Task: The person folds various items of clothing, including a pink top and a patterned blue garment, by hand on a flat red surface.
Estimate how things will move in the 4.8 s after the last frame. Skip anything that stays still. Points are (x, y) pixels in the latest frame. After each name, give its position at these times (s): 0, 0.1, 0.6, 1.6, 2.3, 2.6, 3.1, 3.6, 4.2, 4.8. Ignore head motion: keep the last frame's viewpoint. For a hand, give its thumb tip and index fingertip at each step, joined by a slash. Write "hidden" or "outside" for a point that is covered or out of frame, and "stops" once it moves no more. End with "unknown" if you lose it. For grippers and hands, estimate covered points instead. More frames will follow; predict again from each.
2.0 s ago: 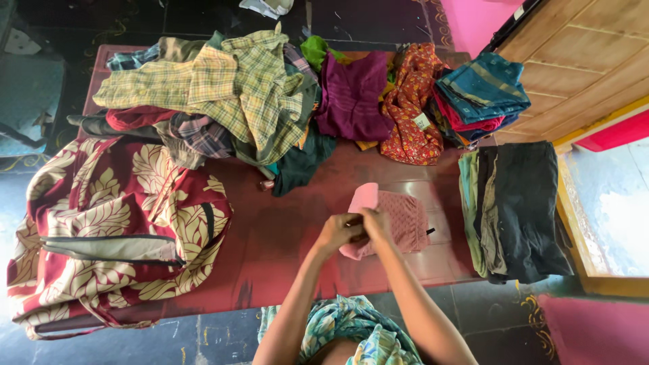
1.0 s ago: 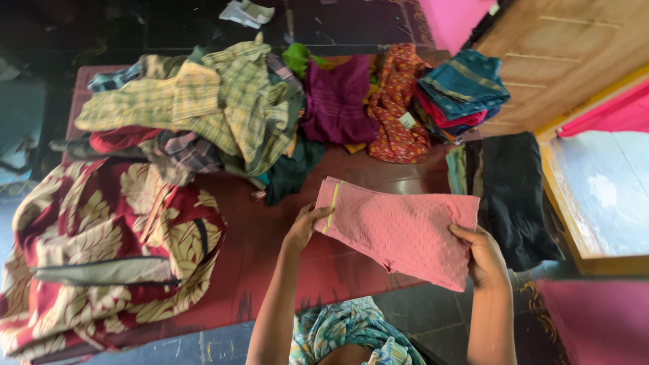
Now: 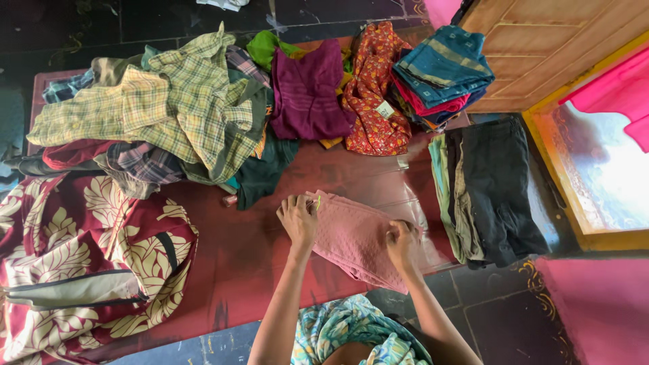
pink textured garment: (357, 238) (357, 238) (356, 239) (360, 242) (362, 241) (372, 243) (371, 241) (370, 242) (373, 244) (377, 240)
left hand: (313, 202)/(308, 201) (313, 203)/(308, 202) (316, 196)/(311, 195) (330, 215)/(322, 206) (322, 206)/(317, 199) (329, 210)/(323, 204) (329, 210)/(324, 210) (337, 210)/(331, 204) (342, 210)/(336, 197) (341, 204)/(323, 194)
right hand: (390, 233)/(393, 223) (392, 232)/(394, 222) (385, 227)/(386, 219) (364, 219)/(357, 204) (421, 240)/(414, 233) (422, 240)/(418, 228) (408, 232)/(403, 216) (382, 235)/(375, 210) (403, 247)/(408, 231) (424, 244)/(431, 226)

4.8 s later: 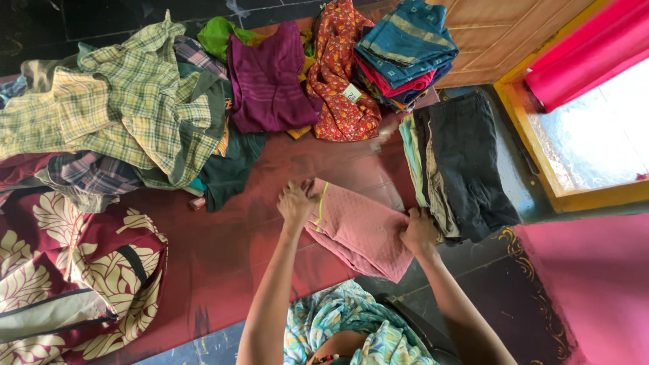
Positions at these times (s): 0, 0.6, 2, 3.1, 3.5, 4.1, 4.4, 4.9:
pink textured garment: (358, 229) (347, 216) (342, 214) (465, 160) stops
left hand: (318, 196)/(298, 187) (324, 195)/(316, 175) (308, 176)/(295, 176) (488, 111)/(489, 80) (479, 111)/(462, 79) (476, 104)/(449, 94) (482, 99)/(454, 80) (446, 116)/(431, 81)
right hand: (405, 230)/(411, 211) (324, 209)/(329, 186) (385, 225)/(385, 221) (461, 181)/(494, 165) (450, 189)/(484, 170) stops

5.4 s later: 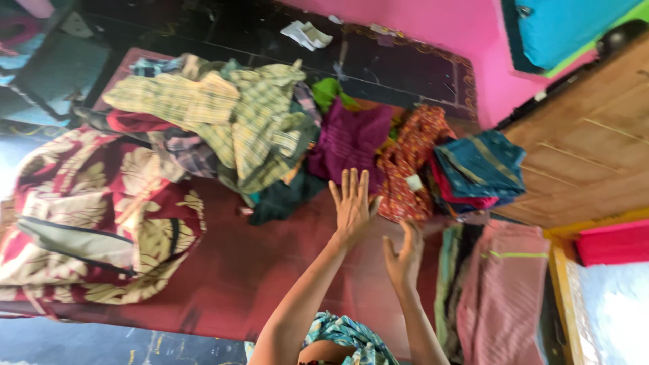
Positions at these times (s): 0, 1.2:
yellow-green plaid shirt: (231, 114) (269, 136)
left hand: (379, 196)/(363, 170) (320, 187)/(317, 182)
right hand: (387, 238)/(403, 222) (364, 187)/(363, 181)

